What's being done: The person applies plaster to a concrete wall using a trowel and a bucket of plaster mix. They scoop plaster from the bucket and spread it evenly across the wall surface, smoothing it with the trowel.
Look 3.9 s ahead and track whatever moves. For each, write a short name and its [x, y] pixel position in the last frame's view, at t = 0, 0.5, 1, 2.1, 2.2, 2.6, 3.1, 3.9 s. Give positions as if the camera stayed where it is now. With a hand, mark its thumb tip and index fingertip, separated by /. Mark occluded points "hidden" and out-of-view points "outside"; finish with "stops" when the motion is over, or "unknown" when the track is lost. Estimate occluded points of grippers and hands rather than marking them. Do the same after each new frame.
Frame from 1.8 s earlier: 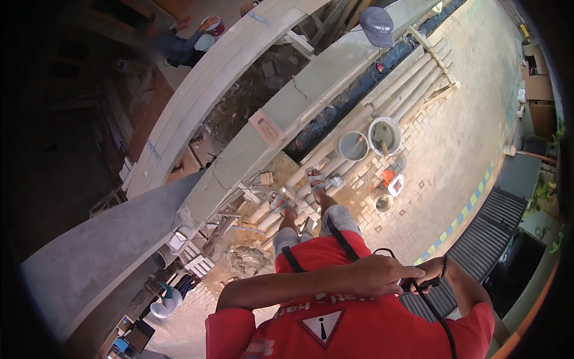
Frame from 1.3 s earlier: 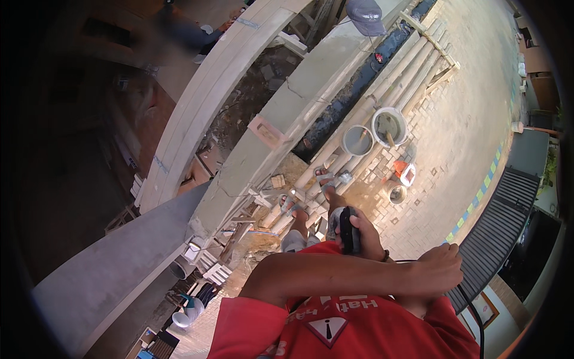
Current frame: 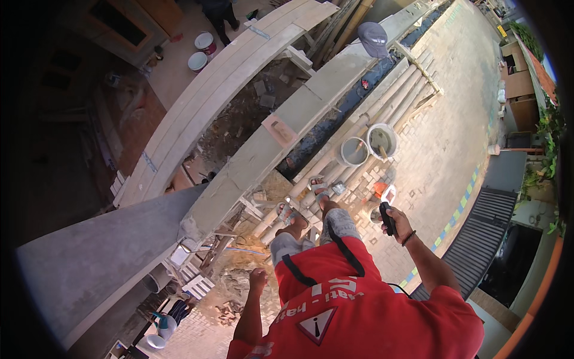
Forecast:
small black handheld device: [387, 218] [383, 234] [393, 238] [400, 169] [399, 163] [375, 89] [361, 49] [361, 43]
left hand: [264, 271]/[265, 270] [257, 258]/[258, 254] [258, 252]/[259, 249] [295, 218]/[294, 214] [293, 220]/[292, 217] [294, 235]/[293, 233] [309, 235]/[306, 238] [339, 179]/[338, 182]
right hand: [389, 210]/[383, 208] [391, 223]/[384, 222] [404, 230]/[397, 225] [408, 170]/[399, 170] [405, 166]/[398, 164] [373, 102]/[377, 91] [359, 60]/[365, 50] [359, 80]/[359, 77]

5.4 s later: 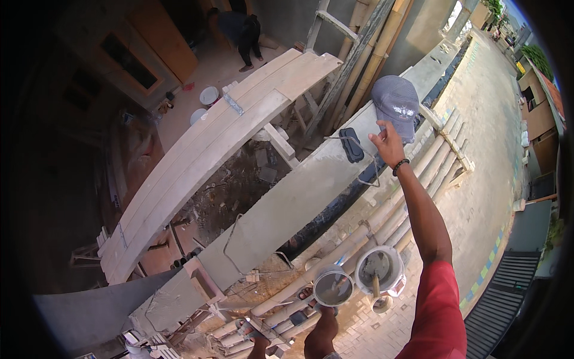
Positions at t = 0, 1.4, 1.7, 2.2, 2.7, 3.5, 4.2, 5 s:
rectangular plastering float: [204, 281] [204, 281] [204, 281] [204, 281] [203, 275] [226, 294] [219, 263] [233, 322]
left hand: [317, 317]/[315, 319] outside outside outside [222, 279]/[200, 269] [245, 301]/[225, 294] [232, 269]/[219, 259] [218, 327]/[229, 319]
right hand: [371, 137]/[379, 125] [386, 294]/[386, 286] [288, 314]/[284, 305] [324, 326]/[325, 317] [365, 341]/[366, 334] [372, 336]/[372, 330] [378, 330]/[378, 323] [360, 332]/[360, 326]

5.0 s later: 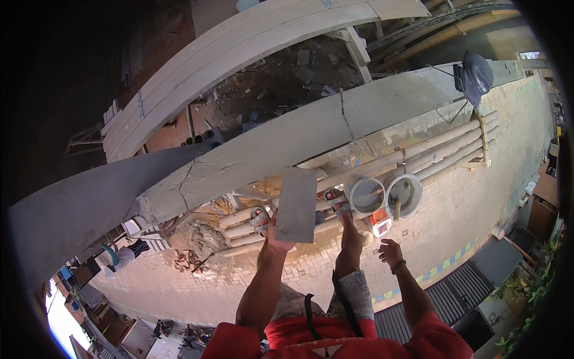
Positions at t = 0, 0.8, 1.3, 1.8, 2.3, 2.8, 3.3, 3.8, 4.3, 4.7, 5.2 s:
rectangular plastering float: [297, 205] [331, 214] [334, 212] [337, 209] [343, 208] [357, 196] [383, 192] [403, 200] [382, 213] [379, 199] [379, 207]
wooden-handled trowel: [398, 205] [399, 205] [409, 206] [408, 203] [402, 197] [397, 202] [410, 216] [434, 224] [400, 226] [402, 216] [407, 205]
left hand: [268, 212]/[285, 202] [312, 210]/[325, 209] [317, 207]/[328, 205] [326, 207]/[332, 202] [332, 207]/[338, 200] [348, 193]/[353, 188] [376, 185]/[380, 183] [396, 190]/[395, 184] [370, 202]/[377, 201] [369, 189]/[378, 188] [371, 199]/[380, 198]
right hand: [381, 246]/[380, 241] [395, 213]/[399, 212] [405, 215]/[408, 220] [406, 207]/[406, 211] [397, 202]/[398, 206] [388, 215]/[389, 212] [393, 242]/[396, 236] [405, 237]/[418, 232] [391, 208]/[401, 205] [391, 219]/[401, 216] [397, 218]/[404, 216]

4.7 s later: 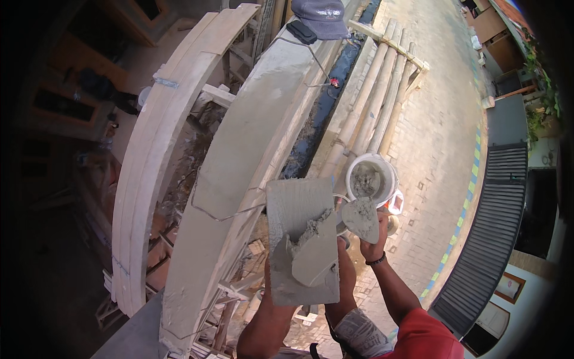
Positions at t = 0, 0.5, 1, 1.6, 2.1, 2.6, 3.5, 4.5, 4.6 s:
rectangular plastering float: [302, 241] [316, 244] [295, 296] outside [194, 345] [180, 341] [170, 336] [169, 327] [170, 326]
wooden-handled trowel: [361, 222] [382, 186] [368, 199] [368, 199] hidden hidden hidden hidden hidden
left hand: [284, 240]/[301, 226] [301, 243]/[317, 229] [276, 312]/[289, 294] outside/[210, 358] [204, 353]/[195, 346] [179, 346]/[173, 336] [177, 338]/[168, 339] outside outside
right hand: [363, 225]/[370, 214] [385, 203]/[391, 194] [353, 261]/[347, 255] [258, 336]/[248, 331] [242, 347]/[237, 342] [253, 334]/[244, 330] [258, 328]/[251, 323] [178, 329]/[163, 322] [178, 328]/[163, 321]

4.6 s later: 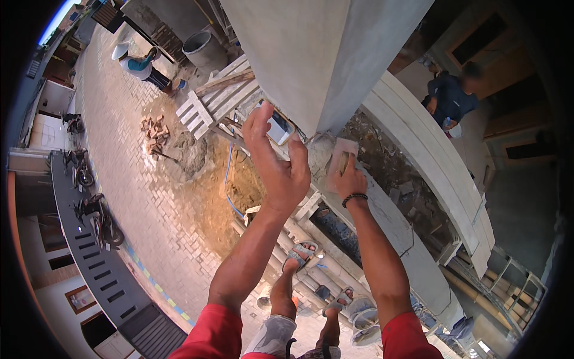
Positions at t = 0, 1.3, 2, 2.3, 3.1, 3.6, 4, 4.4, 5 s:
rectangular plastering float: [343, 159] [351, 159] [336, 174] [347, 188] [358, 203] [365, 212] [343, 172] [356, 193] [371, 220]
left hand: [292, 141]/[268, 107] [345, 5]/outside [355, 2]/outside outside [348, 0]/outside outside outside outside outside
right hand: [340, 174]/[354, 154] [360, 169]/[358, 152] [355, 171]/[340, 164] [360, 179]/[348, 179] [336, 154]/[321, 155] [371, 204]/[359, 208] [349, 164]/[333, 160] [333, 160]/[316, 153] [378, 215]/[366, 215]

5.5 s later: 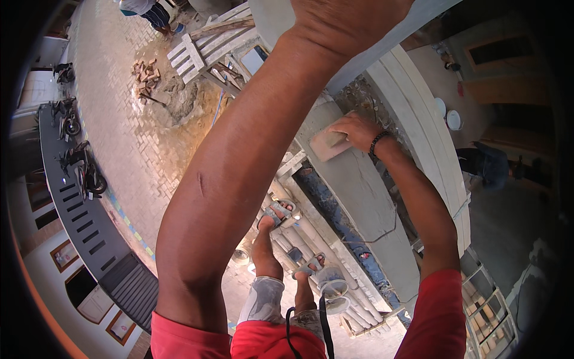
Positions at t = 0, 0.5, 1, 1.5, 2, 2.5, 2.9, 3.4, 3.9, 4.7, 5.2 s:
rectangular plastering float: [333, 140] [367, 203] [373, 188] [370, 202] [358, 190] [376, 146] [377, 177] [342, 168] [351, 196] [381, 185] [374, 178]
right hand: [347, 135]/[332, 130] [375, 200]/[363, 197] [385, 192]/[377, 184] [371, 203]/[382, 193] [357, 192]/[371, 182] [377, 147]/[388, 138] [375, 184]/[390, 185] [334, 173]/[353, 165] [343, 204]/[361, 201] [395, 178]/[388, 180] [392, 170]/[384, 174]

